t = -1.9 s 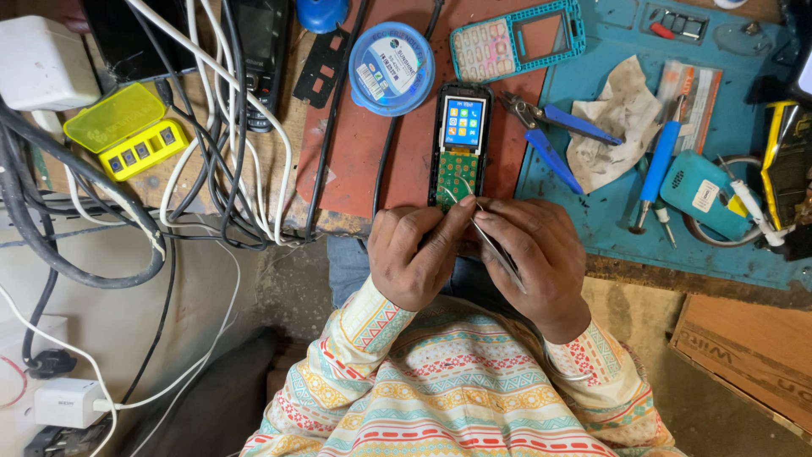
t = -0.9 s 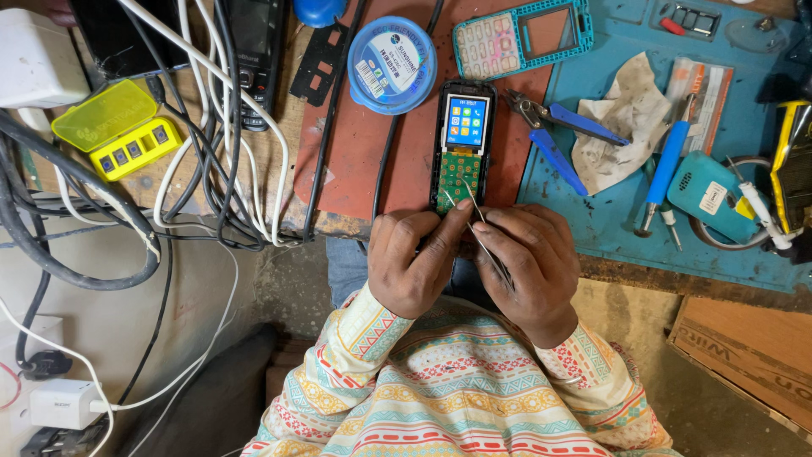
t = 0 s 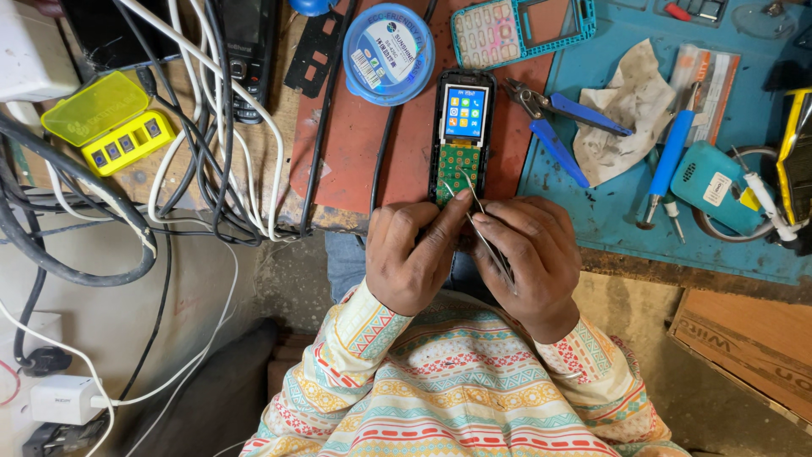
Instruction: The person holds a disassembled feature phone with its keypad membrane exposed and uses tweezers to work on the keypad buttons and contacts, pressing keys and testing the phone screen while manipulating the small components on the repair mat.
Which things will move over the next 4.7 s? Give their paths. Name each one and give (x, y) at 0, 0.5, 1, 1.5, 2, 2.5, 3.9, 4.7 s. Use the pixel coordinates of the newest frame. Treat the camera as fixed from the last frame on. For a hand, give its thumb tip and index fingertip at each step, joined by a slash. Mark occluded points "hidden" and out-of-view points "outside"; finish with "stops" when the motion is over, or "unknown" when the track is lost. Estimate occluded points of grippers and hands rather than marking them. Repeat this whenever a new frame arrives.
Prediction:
curved metal tweezers: (488, 236) (483, 237) (483, 236) (483, 236) (490, 237) (498, 234) (496, 233) (502, 218)
left hand: (453, 225)/(464, 192) (453, 226)/(462, 189) (457, 232)/(463, 192) (457, 230)/(464, 194) (457, 233)/(468, 201) (468, 232)/(474, 200) (462, 233)/(469, 201) (469, 237)/(476, 206)
right hand: (479, 229)/(483, 215) (471, 231)/(477, 218) (473, 231)/(475, 218) (474, 232)/(475, 217) (480, 237)/(483, 215) (489, 237)/(488, 212) (489, 236)/(485, 211) (500, 232)/(492, 207)

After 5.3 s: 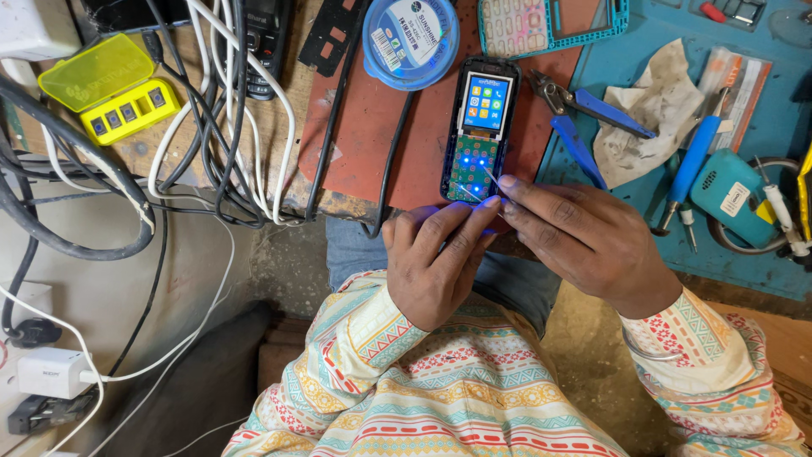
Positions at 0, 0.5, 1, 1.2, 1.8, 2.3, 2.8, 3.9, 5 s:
curved metal tweezers: (514, 209) (514, 209) (513, 208) (514, 208) (507, 244) (518, 230) (518, 223) (516, 207) (521, 206)
left hand: (489, 239)/(492, 203) (484, 237)/(489, 201) (491, 234)/(491, 197) (491, 234)/(490, 198) (484, 250)/(488, 234) (488, 228)/(489, 208) (491, 224)/(491, 197) (490, 214)/(488, 185) (498, 215)/(491, 187)
right hand: (518, 223)/(512, 202) (523, 228)/(506, 202) (520, 224)/(509, 200) (522, 227)/(511, 200) (505, 253)/(508, 240) (511, 219)/(513, 206) (510, 209)/(513, 202) (513, 201)/(514, 189) (520, 200)/(516, 186)

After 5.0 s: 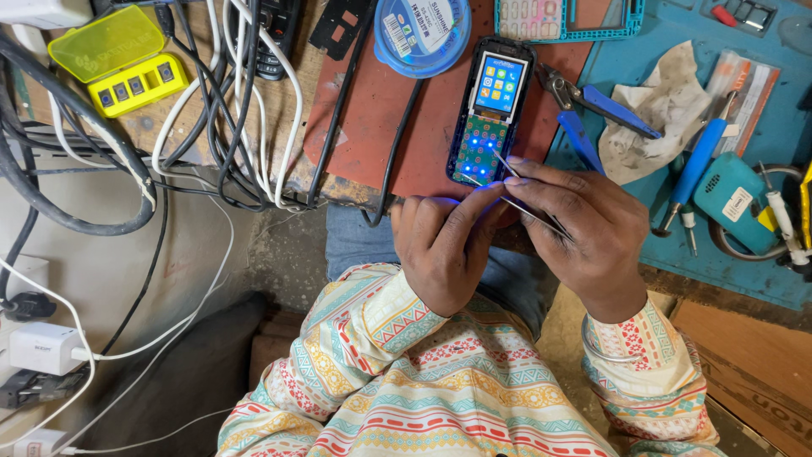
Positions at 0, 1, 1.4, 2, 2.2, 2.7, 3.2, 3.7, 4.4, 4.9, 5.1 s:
disassembled feature phone with lit screen: (490, 113) (490, 113) (490, 113) (490, 113) (507, 119) (499, 140) (483, 158) stops
curved metal tweezers: (523, 203) (521, 204) (520, 205) (536, 235) (557, 232) (546, 237) (533, 227) (528, 228) (524, 216) stops
left hand: (500, 212)/(494, 182) (498, 212)/(493, 183) (495, 214)/(492, 186) (494, 215)/(486, 193) (451, 189)/(494, 114) (466, 193)/(519, 75) (476, 193)/(440, 122) (466, 188)/(447, 124) (474, 188)/(455, 133) (477, 192)/(462, 146) (477, 193)/(462, 147)
right hand: (523, 198)/(519, 182) (522, 201)/(518, 184) (520, 201)/(516, 184) (521, 216)/(540, 208) (543, 210)/(567, 205) (532, 222)/(547, 208) (520, 219)/(535, 203) (506, 219)/(533, 196) (516, 214)/(529, 194) stops

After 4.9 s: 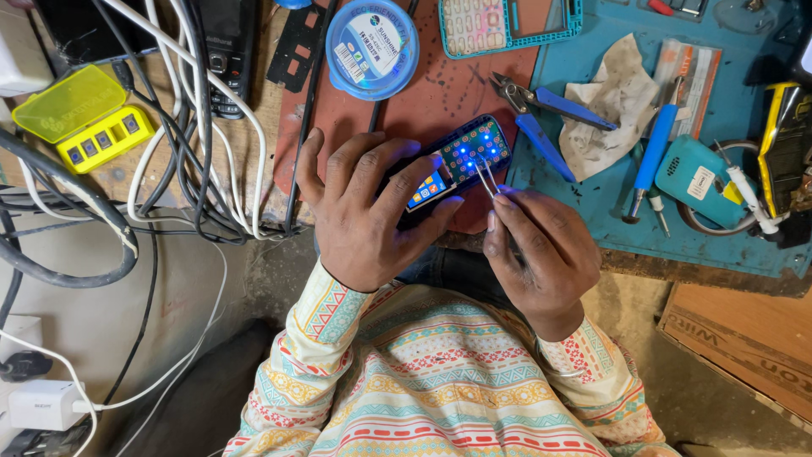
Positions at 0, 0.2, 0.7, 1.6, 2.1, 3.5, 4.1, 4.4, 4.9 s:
left hand: (453, 198)/(431, 156) (453, 200)/(431, 157) (453, 200)/(431, 155) (453, 195)/(416, 141) stops

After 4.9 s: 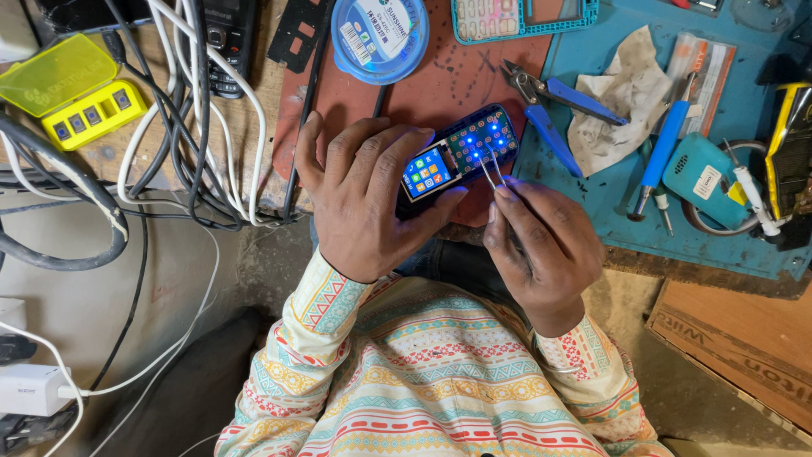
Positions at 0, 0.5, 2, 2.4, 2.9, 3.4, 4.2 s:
left hand: (455, 189)/(422, 130) (453, 190)/(438, 146) (455, 188)/(423, 132) stops

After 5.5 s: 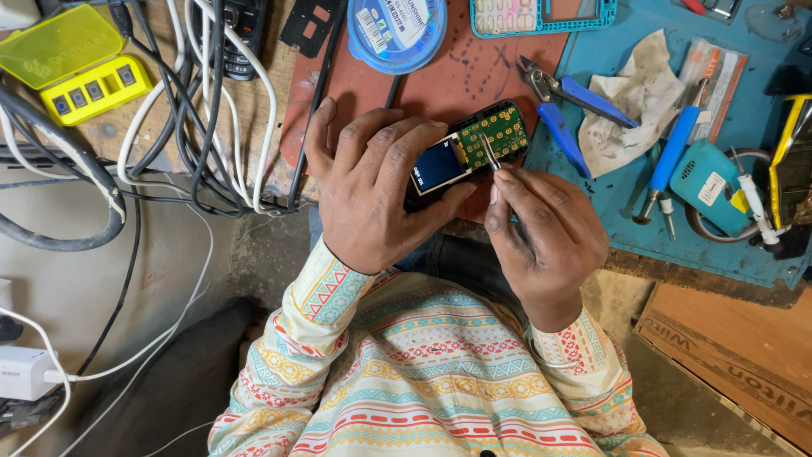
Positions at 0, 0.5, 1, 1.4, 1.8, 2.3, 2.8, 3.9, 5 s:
curved metal tweezers: (506, 193) (526, 202) (524, 210) (521, 209) (514, 212) (517, 216) (511, 219) hidden (530, 231)
right hand: (497, 193)/(505, 172) (516, 194)/(527, 176) (510, 204)/(526, 188) (509, 203)/(523, 190) (506, 211)/(518, 197) (508, 220)/(520, 207) (502, 224)/(509, 208) outside (509, 213)/(530, 190)

